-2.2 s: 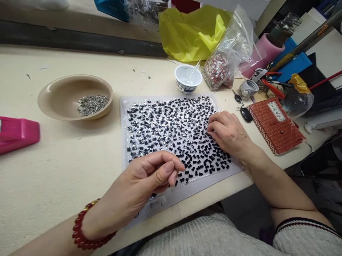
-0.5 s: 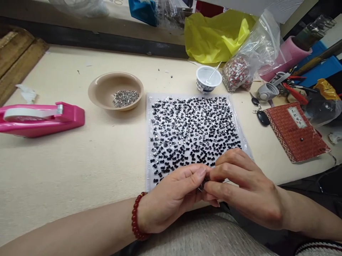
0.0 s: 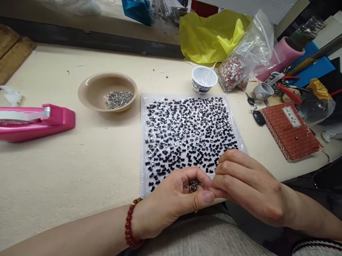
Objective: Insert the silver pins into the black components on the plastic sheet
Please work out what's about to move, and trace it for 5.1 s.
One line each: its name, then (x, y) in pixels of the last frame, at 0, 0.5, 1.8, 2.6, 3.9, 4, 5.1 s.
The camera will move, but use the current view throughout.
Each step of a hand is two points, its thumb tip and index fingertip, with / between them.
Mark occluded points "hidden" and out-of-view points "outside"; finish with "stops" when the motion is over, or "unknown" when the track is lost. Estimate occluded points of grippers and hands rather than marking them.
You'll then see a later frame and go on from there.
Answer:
handful of silver pins: (193, 186) (192, 184) hidden (149, 140) (152, 143) stops
left hand: (218, 194)/(210, 195) (216, 192)/(205, 197) (177, 137)/(180, 139) (152, 121)/(156, 133) (156, 125)/(159, 138) unknown
right hand: (215, 187)/(218, 192) (215, 196)/(215, 196) (228, 129)/(228, 132) (184, 150)/(187, 153) (187, 147)/(190, 152) (186, 147)/(190, 152) (188, 151)/(190, 155)

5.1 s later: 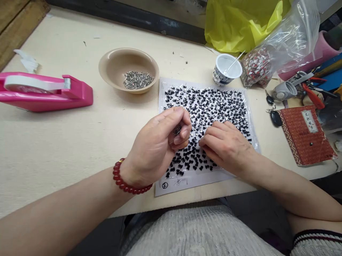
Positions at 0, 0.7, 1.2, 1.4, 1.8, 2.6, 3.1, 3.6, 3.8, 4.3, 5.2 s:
handful of silver pins: (178, 129) (178, 130) (178, 130) (178, 130) (199, 147) (200, 141) (201, 137) (200, 139) (201, 139) (201, 152) hidden
left hand: (182, 111)/(189, 125) (183, 111)/(189, 125) (184, 111)/(189, 125) (183, 110)/(189, 125) (222, 147)/(213, 159) (216, 144)/(222, 156) (214, 139)/(210, 147) (215, 140)/(212, 151) (215, 139)/(211, 151) (221, 155)/(213, 164) (214, 146)/(219, 158)
right hand: (204, 142)/(205, 146) (204, 142)/(203, 146) (202, 141)/(204, 146) (201, 138)/(204, 144) (216, 146)/(218, 150) (255, 131)/(256, 135) (248, 125)/(247, 128) (246, 125)/(245, 128) (246, 125)/(245, 128) (247, 150)/(247, 147) (259, 129)/(258, 132)

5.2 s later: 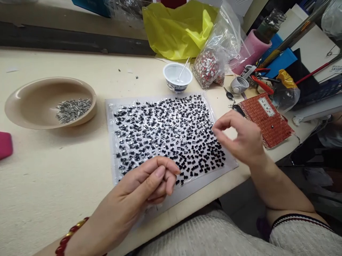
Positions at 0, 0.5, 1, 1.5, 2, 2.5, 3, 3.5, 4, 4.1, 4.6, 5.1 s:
left hand: (168, 167)/(178, 177) (169, 168)/(169, 181) (166, 169)/(164, 187) (162, 161)/(162, 186) (163, 162)/(163, 186) (183, 188)/(169, 203) (166, 164)/(178, 176) (158, 162)/(163, 183) (160, 164)/(160, 187) (160, 163)/(160, 186) (159, 162)/(162, 186) (178, 186)/(153, 213)
right hand: (215, 133)/(214, 136) (217, 126)/(216, 129) (215, 126)/(215, 129) (221, 129)/(218, 130) (219, 129)/(215, 130) (194, 181)/(190, 178) (211, 141)/(210, 146) (219, 127)/(218, 130) (218, 127)/(218, 130) (219, 127)/(218, 130) (219, 127)/(217, 128) (212, 149)/(208, 151)

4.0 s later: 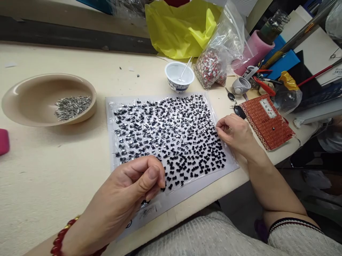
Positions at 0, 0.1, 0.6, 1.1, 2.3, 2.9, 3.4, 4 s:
left hand: (161, 165)/(160, 188) (161, 163)/(160, 187) (160, 163)/(162, 187) (179, 187)/(152, 214) (175, 173)/(178, 184) (177, 174)/(176, 189) (175, 175)/(174, 190) (166, 166)/(161, 195)
right hand: (220, 127)/(219, 131) (220, 128)/(219, 130) (220, 127)/(219, 128) (213, 150)/(210, 152) (221, 130)/(220, 134) (219, 130)/(218, 134) (217, 131)/(218, 133) (180, 76)/(184, 75)

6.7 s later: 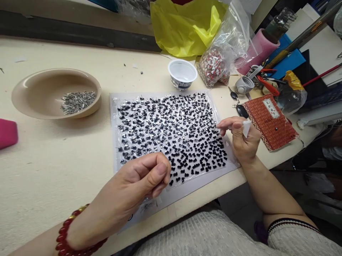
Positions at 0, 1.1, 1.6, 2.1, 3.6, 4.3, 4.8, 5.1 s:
clear plastic glue cone: (238, 127) (234, 130) (240, 128) (247, 125) (179, 65) stops
left hand: (170, 162)/(165, 184) (158, 162)/(154, 186) (158, 156)/(158, 180) (154, 153)/(154, 186) (139, 136)/(132, 161) (143, 140)/(131, 168) (143, 142)/(130, 170) (146, 143)/(135, 168)
right hand: (235, 123)/(222, 127) (231, 127)/(220, 132) (236, 126)/(224, 132) (246, 121)/(231, 126) (180, 91)/(183, 100) (176, 173)/(179, 177) (176, 172)/(179, 178) (179, 173)/(178, 180)

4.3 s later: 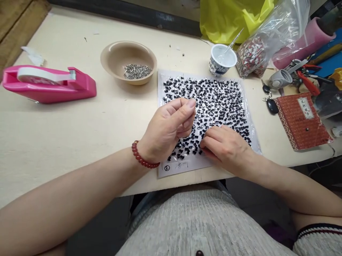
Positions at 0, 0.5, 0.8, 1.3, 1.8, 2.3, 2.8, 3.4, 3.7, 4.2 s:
small black component: hidden hidden hidden (215, 133) (212, 139) (212, 138) (208, 143) (212, 139) (212, 141) (205, 149)
left hand: (197, 102)/(188, 120) (197, 103)/(188, 120) (197, 106)/(190, 121) (209, 123)/(208, 129) (212, 145)/(209, 141) (208, 141)/(210, 140) (203, 136)/(205, 139) (209, 138)/(212, 139) (210, 142)/(211, 143) (207, 133)/(208, 134)
right hand: (205, 144)/(205, 149) (207, 142)/(208, 147) (210, 142)/(209, 147) (215, 136)/(217, 137) (213, 136)/(215, 138) (213, 137)/(215, 140) (212, 142)/(212, 146) (215, 140)/(216, 142) (214, 140)/(215, 143) (206, 149)/(207, 151)

